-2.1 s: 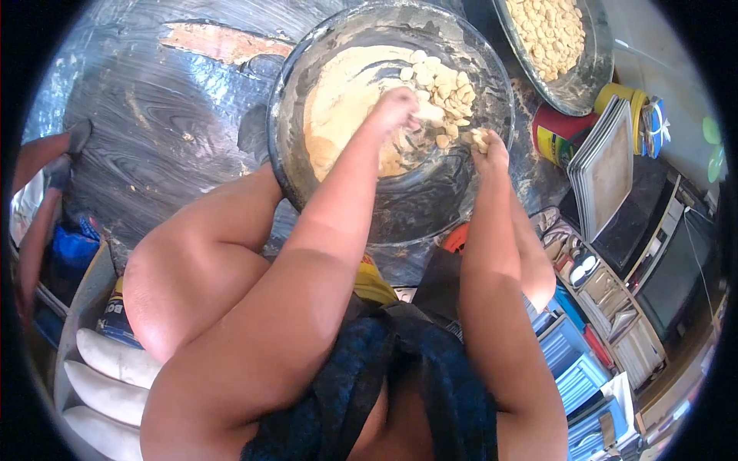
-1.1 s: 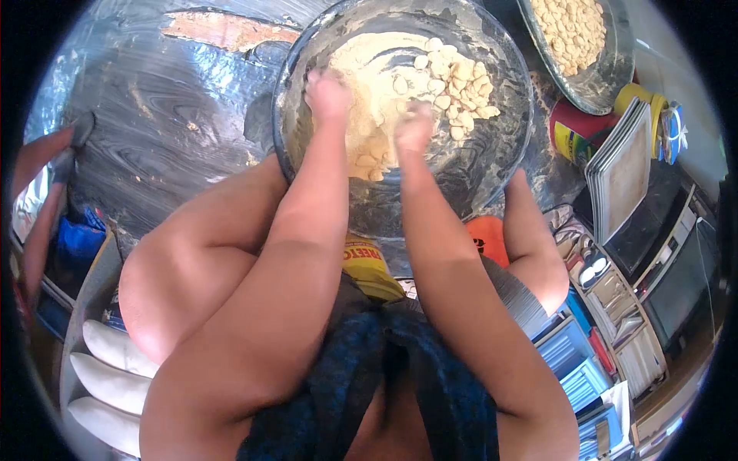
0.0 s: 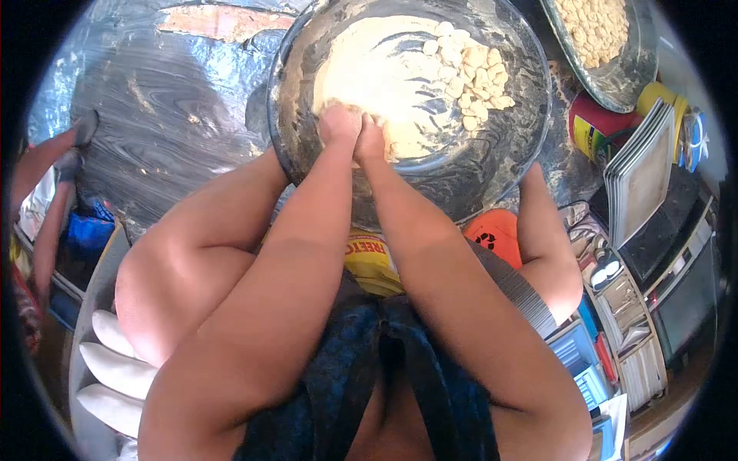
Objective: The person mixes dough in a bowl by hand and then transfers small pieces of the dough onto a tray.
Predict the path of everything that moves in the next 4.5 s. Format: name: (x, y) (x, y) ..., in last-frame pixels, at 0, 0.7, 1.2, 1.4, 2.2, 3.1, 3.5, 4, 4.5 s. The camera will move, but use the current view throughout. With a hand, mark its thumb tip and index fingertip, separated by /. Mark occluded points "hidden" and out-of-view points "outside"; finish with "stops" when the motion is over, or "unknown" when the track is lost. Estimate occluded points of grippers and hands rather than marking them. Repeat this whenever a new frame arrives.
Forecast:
handful of small dough pieces: hidden hidden (348, 143) (362, 127) (398, 136) (376, 119) (363, 92) (349, 68) (348, 63)
left hand: (353, 106)/(335, 103) (376, 108)/(374, 101) (355, 116)/(350, 114) (371, 102)/(365, 103) (374, 63)/(378, 63) (376, 95)/(382, 101) (361, 77)/(371, 74) (338, 53)/(355, 54) (332, 42)/(354, 41)
right hand: (356, 129)/(370, 108) (399, 163)/(397, 154) (345, 126)/(345, 129) (374, 117)/(365, 112) (435, 94)/(439, 92) (383, 123)/(389, 107) (381, 93)/(386, 74) (313, 128)/(328, 121) (390, 78)/(394, 71)

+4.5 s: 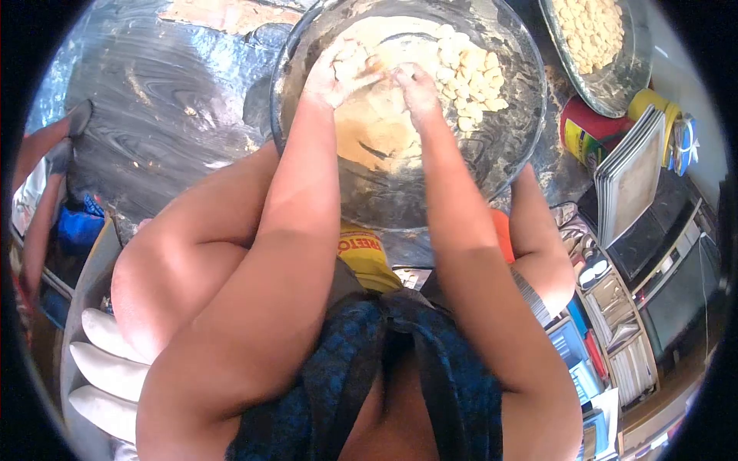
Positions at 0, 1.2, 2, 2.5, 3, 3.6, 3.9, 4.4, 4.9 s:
handful of small dough pieces: (352, 60) (355, 59) (437, 95) (469, 230) (486, 132) (478, 158) (463, 155) (478, 147) (469, 164)
left hand: (338, 38)/(359, 39) (349, 45)/(358, 42) (451, 68)/(471, 74) (496, 221)/(500, 204) (510, 117)/(507, 113) (478, 116)/(485, 126) (479, 113)/(480, 124) (501, 111)/(477, 136) (478, 179)/(476, 161)
right hand: (392, 77)/(395, 70) (375, 154)/(386, 138) (490, 165)/(491, 148) (482, 231)/(490, 197) (581, 240)/(605, 241) (507, 164)/(506, 140) (491, 177)/(510, 157) (473, 156)/(510, 117) (484, 162)/(497, 140)

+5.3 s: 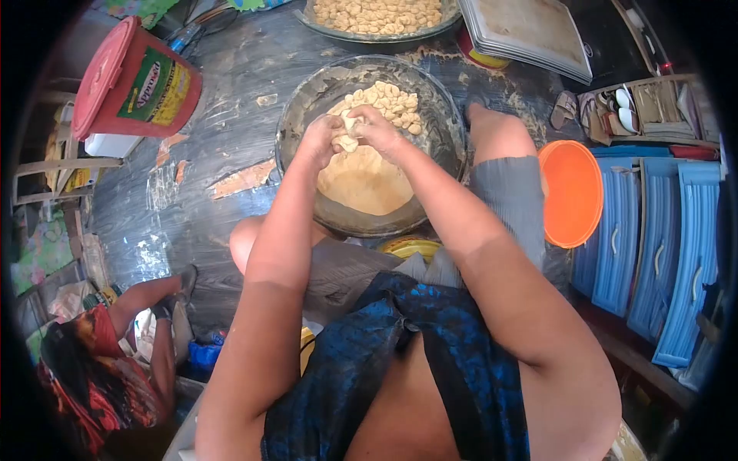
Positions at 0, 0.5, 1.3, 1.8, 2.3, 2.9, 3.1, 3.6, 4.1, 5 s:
handful of small dough pieces: (347, 133) (359, 122) (352, 122) (363, 123) (367, 139) (401, 124) (400, 21) hidden hidden hidden
left hand: (338, 121)/(343, 120) (348, 124)/(351, 113) (335, 128)/(327, 111) (343, 111)/(348, 116) (347, 109)/(349, 115) (336, 102)/(320, 102) (348, 112)/(329, 103) (353, 129)/(340, 124) (352, 124)/(338, 120) (351, 146)/(341, 141)
right hand: (348, 133)/(348, 118) (366, 129)/(362, 111) (361, 128)/(356, 119) (359, 126)/(362, 111) (364, 143)/(359, 135) (392, 123)/(386, 117) (416, 23)/(410, 25) (402, 189)/(407, 183) (427, 189)/(423, 184) (375, 106)/(404, 93)

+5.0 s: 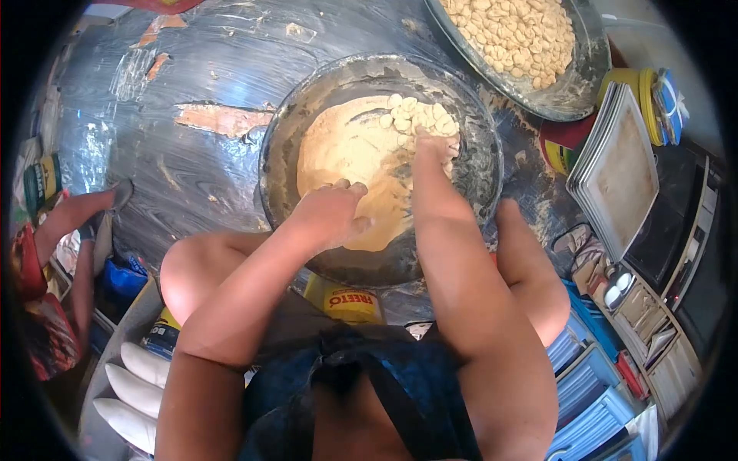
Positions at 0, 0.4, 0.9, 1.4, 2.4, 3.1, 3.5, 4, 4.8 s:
left hand: (369, 221)/(359, 192) (375, 223)/(368, 190) (383, 238)/(384, 204) (401, 235)/(401, 201) (374, 243)/(374, 212) (377, 242)/(377, 213) (370, 242)/(369, 213) (373, 240)/(375, 212) (394, 253)/(399, 225)
right hand: (419, 132)/(459, 139) (463, 155)/(472, 133) (419, 231)/(417, 216) (523, 133)/(511, 122) (441, 143)/(460, 146) (440, 139)/(453, 125) (429, 148)/(441, 131) (425, 226)/(425, 220) (545, 115)/(532, 107)

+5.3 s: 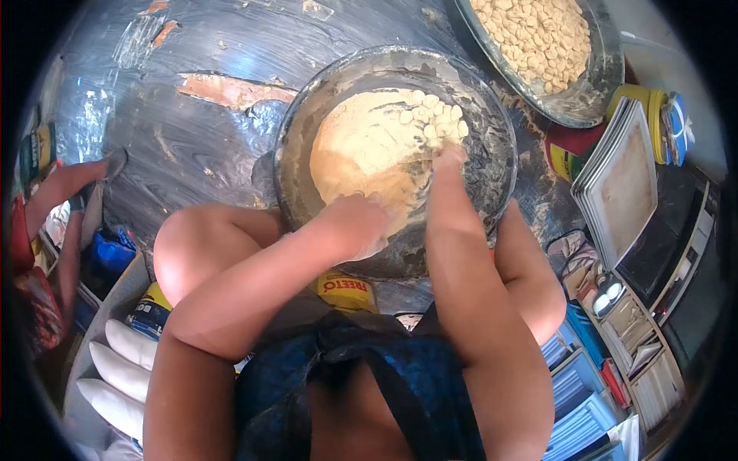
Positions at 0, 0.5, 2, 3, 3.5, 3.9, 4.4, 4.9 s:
left hand: (381, 243)/(383, 218) (387, 236)/(386, 213) (391, 231)/(395, 204) (397, 253)/(404, 228) (371, 246)/(376, 220) (381, 241)/(386, 214) (378, 237)/(384, 213) (381, 250)/(387, 223)
right hand: (457, 147)/(452, 147) (442, 122)/(458, 123) (414, 113)/(435, 103) (565, 113)/(572, 99) (450, 167)/(460, 162) (438, 136)/(449, 124) (420, 113)/(425, 103) (430, 187)/(435, 183)

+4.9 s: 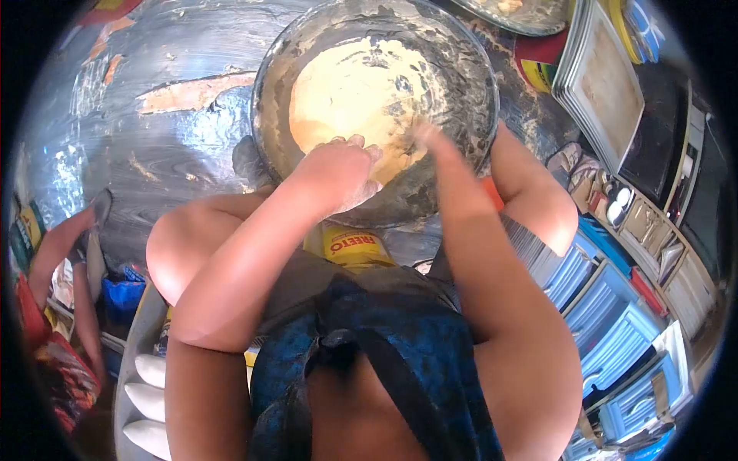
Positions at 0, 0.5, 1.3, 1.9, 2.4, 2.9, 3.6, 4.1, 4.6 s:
large dark mixing basin with flour: (375, 112) (375, 112) (375, 112) (375, 112) (375, 112) (353, 88) (162, 100) (121, 140) (121, 140)
orange plastic bucket: (492, 194) (492, 194) (492, 194) (492, 194) (492, 194) (492, 194) (492, 194) (492, 194) (522, 238)
left hand: (372, 185)/(371, 158) (381, 187)/(382, 159) (363, 181)/(364, 158) (362, 195)/(359, 164) (362, 178)/(357, 146) (363, 201)/(367, 170) (335, 167)/(334, 121) (378, 181)/(387, 125) (398, 200)/(406, 161)
right hand: (410, 126)/(416, 122) (395, 108)/(391, 100) (326, 163)/(322, 166) (356, 27)/(367, 22) (374, 130)/(369, 120) (438, 104)/(440, 86) (297, 193)/(291, 182) (582, 302)/(579, 276) (497, 279)/(493, 277)

